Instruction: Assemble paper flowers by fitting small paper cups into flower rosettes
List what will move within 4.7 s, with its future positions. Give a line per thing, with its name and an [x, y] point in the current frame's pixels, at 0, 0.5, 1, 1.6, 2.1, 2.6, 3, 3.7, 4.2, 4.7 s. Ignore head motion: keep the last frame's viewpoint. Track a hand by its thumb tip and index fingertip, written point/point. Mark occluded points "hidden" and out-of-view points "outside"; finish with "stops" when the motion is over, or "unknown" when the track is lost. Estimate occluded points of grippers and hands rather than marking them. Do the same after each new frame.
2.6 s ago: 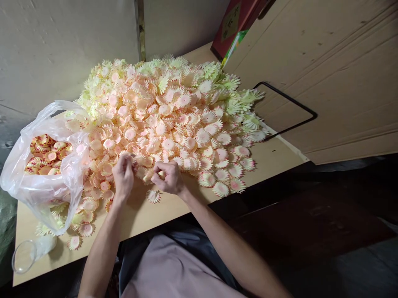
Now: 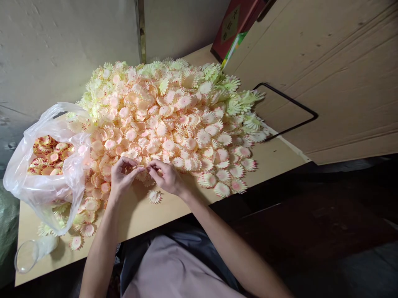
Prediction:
red-tipped paper flower cup: hidden hidden hidden [143, 164] [134, 162] [128, 160] [120, 158] [124, 166] [135, 211] [135, 211]
left hand: [143, 169]/[135, 167] [141, 164]/[140, 163] [134, 161]/[133, 156] [148, 175]/[144, 160] [141, 169]/[132, 157] [131, 162]/[127, 160] [122, 158]/[118, 157] [116, 157]/[110, 149] [122, 160]/[119, 150] [140, 169]/[132, 153]
right hand: [149, 170]/[148, 172] [147, 170]/[148, 174] [154, 168]/[165, 174] [146, 170]/[146, 157] [154, 150]/[147, 151] [149, 162]/[146, 164] [148, 150]/[144, 144] [147, 158]/[142, 159] [153, 158]/[150, 158] [141, 164]/[134, 160]

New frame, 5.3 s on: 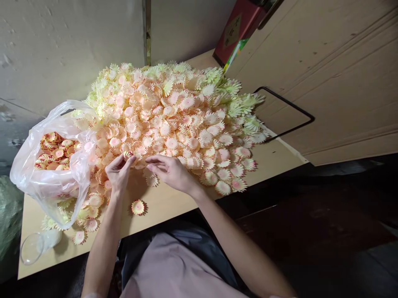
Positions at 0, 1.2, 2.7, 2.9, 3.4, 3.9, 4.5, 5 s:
left hand: [135, 158]/[133, 161] [129, 155]/[124, 147] [128, 156]/[125, 154] [130, 156]/[125, 154] [130, 156]/[127, 155] [126, 155]/[125, 158] [128, 154]/[125, 149] [128, 155]/[123, 151]
right hand: [148, 167]/[144, 164] [134, 151]/[131, 147] [135, 151]/[134, 149] [134, 150]/[135, 150] [136, 151]/[132, 149] [134, 152]/[134, 157] [132, 150]/[133, 148] [132, 153]/[131, 152]

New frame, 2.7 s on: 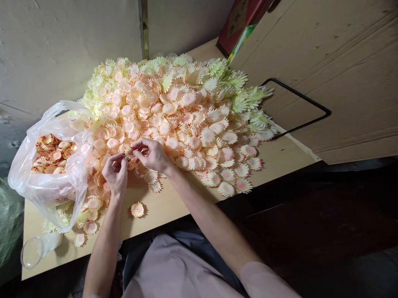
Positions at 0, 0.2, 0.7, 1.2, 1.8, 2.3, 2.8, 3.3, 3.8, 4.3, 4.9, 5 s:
left hand: [126, 158]/[123, 156] [128, 158]/[123, 155] [128, 158]/[125, 156] [124, 156]/[123, 160] [126, 156]/[123, 150] [126, 158]/[121, 153] [124, 159]/[120, 159] [126, 159]/[122, 158] [129, 158]/[129, 159] [129, 158]/[128, 161] stops
right hand: [133, 153]/[132, 150] [132, 152]/[133, 152] [133, 152]/[130, 151] [132, 154]/[133, 158] [130, 152]/[131, 149] [129, 156]/[128, 154] [128, 157]/[129, 155] [129, 157]/[131, 155] [130, 153]/[131, 154] [134, 144]/[134, 147] [131, 149]/[132, 150] [130, 151]/[131, 152]

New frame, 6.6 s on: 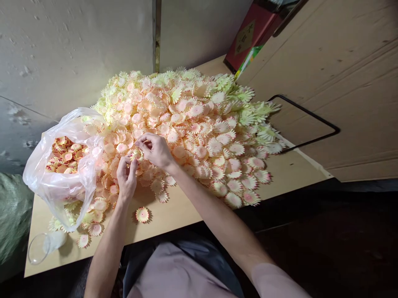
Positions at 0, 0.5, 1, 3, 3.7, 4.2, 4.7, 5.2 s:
left hand: [135, 162]/[135, 169] [130, 168]/[131, 178] unknown
right hand: [134, 143]/[138, 148] [152, 117]/[151, 124] [133, 141]/[136, 141] [149, 127]/[149, 134] [135, 147]/[136, 145] [134, 150]/[134, 146] [132, 148]/[151, 153] [133, 149]/[135, 149]

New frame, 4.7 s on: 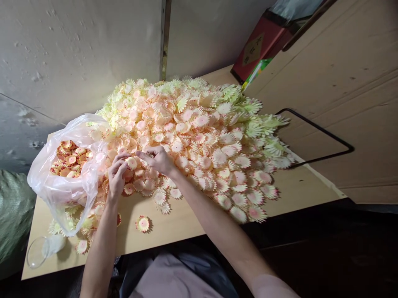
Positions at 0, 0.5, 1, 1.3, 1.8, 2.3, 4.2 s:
left hand: [126, 163]/[128, 171] [132, 163]/[134, 169] [133, 163]/[135, 168] stops
right hand: [136, 155]/[155, 161] [136, 157]/[138, 156] [135, 161]/[137, 158] [134, 161]/[137, 163] [136, 158]/[137, 160] [150, 138]/[151, 145] [140, 148]/[141, 152]

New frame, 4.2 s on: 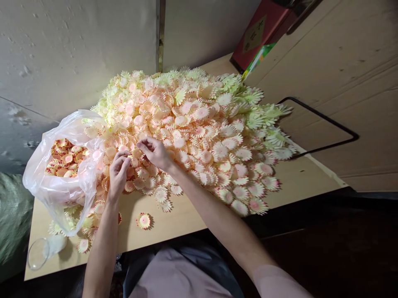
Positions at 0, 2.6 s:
right hand: [137, 145]/[139, 148] [136, 148]/[148, 157]

